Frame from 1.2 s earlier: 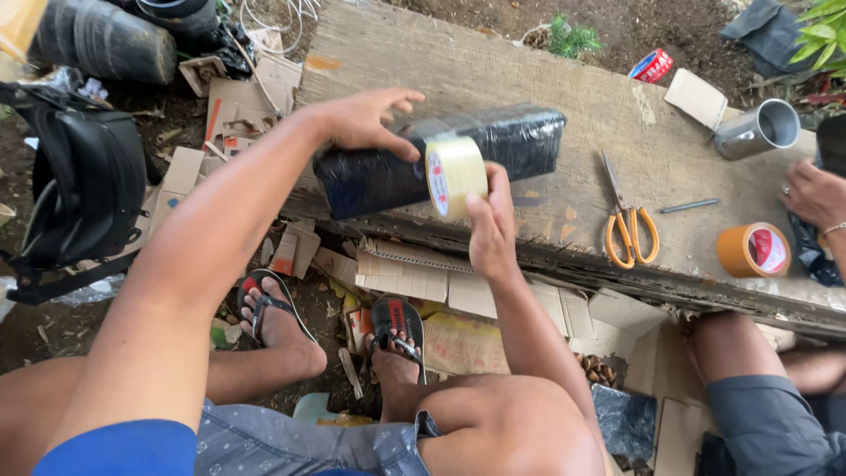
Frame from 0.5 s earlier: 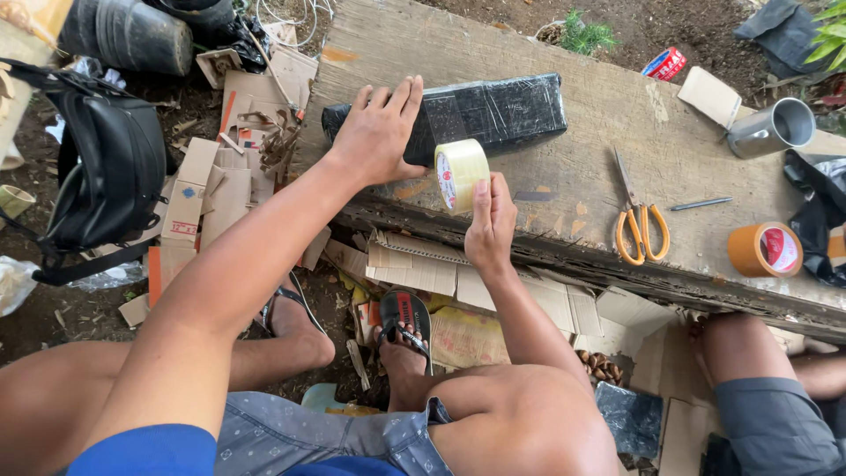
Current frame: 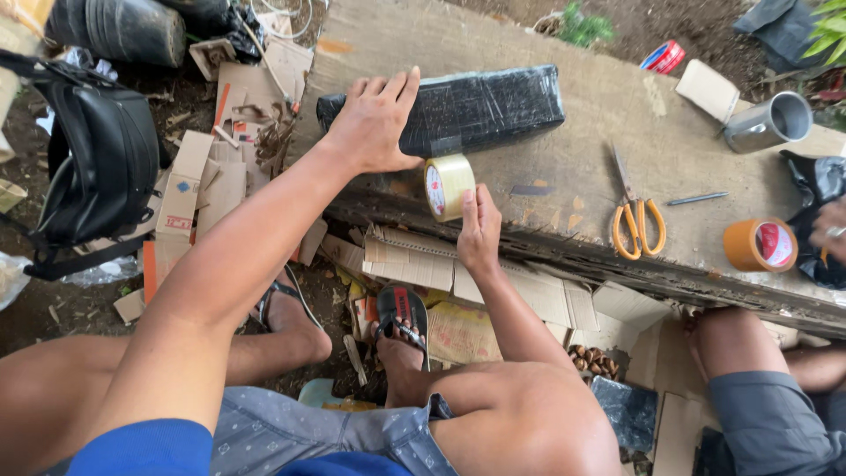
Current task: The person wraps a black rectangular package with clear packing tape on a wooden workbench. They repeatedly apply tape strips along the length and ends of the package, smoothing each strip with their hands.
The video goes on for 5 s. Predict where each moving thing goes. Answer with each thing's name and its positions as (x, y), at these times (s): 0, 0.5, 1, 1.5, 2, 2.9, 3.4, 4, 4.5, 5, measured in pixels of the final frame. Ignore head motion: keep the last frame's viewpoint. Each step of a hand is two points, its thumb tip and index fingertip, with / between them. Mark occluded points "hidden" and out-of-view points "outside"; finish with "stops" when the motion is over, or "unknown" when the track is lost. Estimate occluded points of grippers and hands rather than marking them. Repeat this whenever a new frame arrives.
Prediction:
black wrapped rectangular package: (442, 114) (441, 124) (444, 93) (438, 98) (439, 105) (439, 105) (439, 105) (441, 107) (440, 101) (440, 108)
clear packing tape roll: (451, 186) (459, 123) (463, 96) (459, 157) (460, 178) (461, 188) (460, 189) (460, 189) (443, 266) (425, 223)
small gray cutter blade: (530, 189) (530, 189) (530, 189) (530, 189) (530, 189) (483, 154) (460, 137) (499, 161) stops
left hand: (418, 167)/(413, 68) (422, 132)/(435, 81) (421, 143)/(417, 55) (418, 126)/(410, 58) (484, 66)/(463, 23) (479, 194)/(446, 128) (479, 188)/(442, 118) (480, 191)/(465, 158) (460, 271)/(463, 234) (431, 201)/(419, 171)
right hand: (469, 192)/(458, 200) (471, 141)/(460, 134) (492, 109)/(475, 118) (483, 162)/(475, 176) (482, 178)/(478, 192) (545, 206)/(551, 193) (499, 137)/(481, 134) (444, 139)/(445, 70) (441, 147)/(430, 59) (421, 262)/(428, 244)

